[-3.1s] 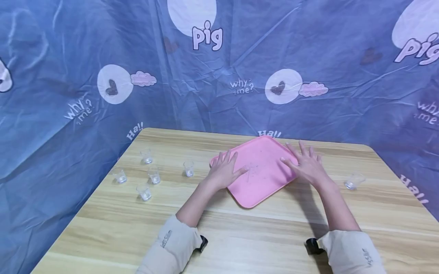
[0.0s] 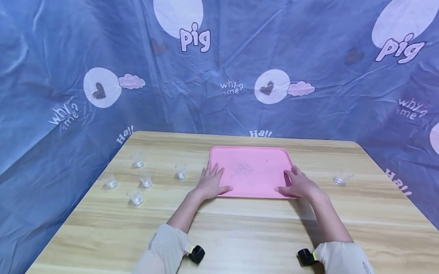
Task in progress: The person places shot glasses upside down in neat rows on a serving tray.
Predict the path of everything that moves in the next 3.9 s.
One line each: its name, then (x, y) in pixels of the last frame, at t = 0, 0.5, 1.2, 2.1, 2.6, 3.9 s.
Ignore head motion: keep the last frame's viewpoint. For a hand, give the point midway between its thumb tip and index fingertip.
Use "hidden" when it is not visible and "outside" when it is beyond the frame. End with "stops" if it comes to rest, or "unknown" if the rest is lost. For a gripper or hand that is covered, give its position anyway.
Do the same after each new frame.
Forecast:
pink serving tray: (251, 171) (252, 171) (254, 179) (253, 181) (259, 180) (259, 180)
left hand: (232, 179) (232, 179) (231, 186) (212, 173) (217, 173) (218, 174)
right hand: (286, 180) (285, 173) (287, 182) (289, 185) (294, 184) (348, 176)

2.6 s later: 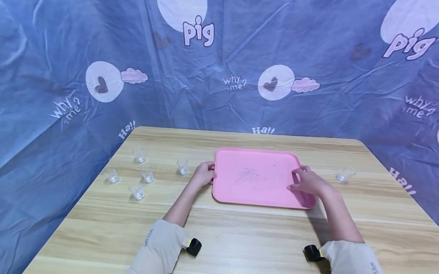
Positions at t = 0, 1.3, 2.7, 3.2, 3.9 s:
clear shot glass: (344, 176) (345, 175) (334, 165) (318, 161) (304, 162)
right hand: (297, 182) (351, 174) (340, 166) (321, 162) (310, 166)

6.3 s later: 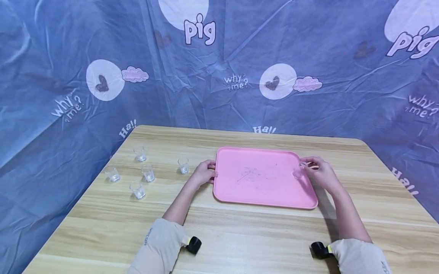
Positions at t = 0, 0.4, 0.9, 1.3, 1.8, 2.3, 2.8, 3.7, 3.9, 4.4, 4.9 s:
clear shot glass: (184, 166) (184, 166) (184, 166) (184, 166) (184, 166) (183, 165) (184, 165) (190, 163) (198, 160) (216, 158) (241, 158)
left hand: (221, 170) (221, 170) (221, 169) (222, 155) (196, 151) (188, 165) (188, 171) (196, 169) (203, 168) (221, 164) (245, 166)
right hand: (308, 164) (313, 161) (313, 172) stops

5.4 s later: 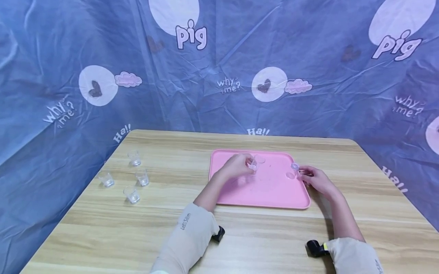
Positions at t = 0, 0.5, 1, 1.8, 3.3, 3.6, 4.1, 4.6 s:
clear shot glass: (256, 163) (272, 166) (279, 166) (283, 169) stops
left hand: (260, 171) (275, 172) (283, 164) (293, 166) (292, 165) (283, 161) (244, 156) (200, 154)

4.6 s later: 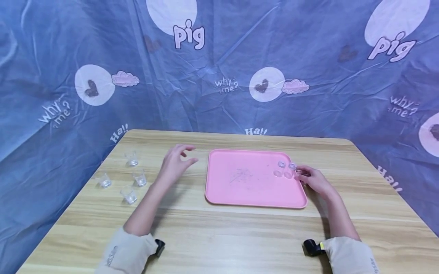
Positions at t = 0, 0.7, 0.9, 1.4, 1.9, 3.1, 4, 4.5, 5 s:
clear shot glass: (129, 196) (129, 196) (129, 196) (129, 196) (129, 196) (130, 195) (130, 193) (134, 188) (148, 177)
left hand: (199, 154) (137, 165) (132, 170) (127, 182) (129, 188) (135, 199) (135, 196) (140, 192) (153, 182)

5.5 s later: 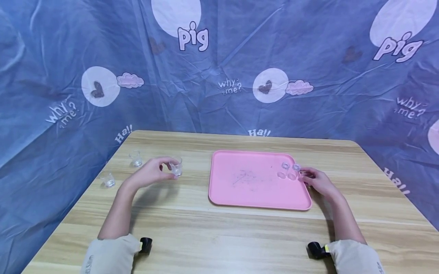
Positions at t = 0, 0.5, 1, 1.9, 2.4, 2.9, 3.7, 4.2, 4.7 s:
clear shot glass: (176, 167) (198, 162) (220, 162) (251, 160) (261, 159) (270, 163) (271, 165) stops
left hand: (181, 172) (203, 169) (225, 169) (255, 167) (265, 166) (274, 169) (272, 168) (271, 159) (278, 162)

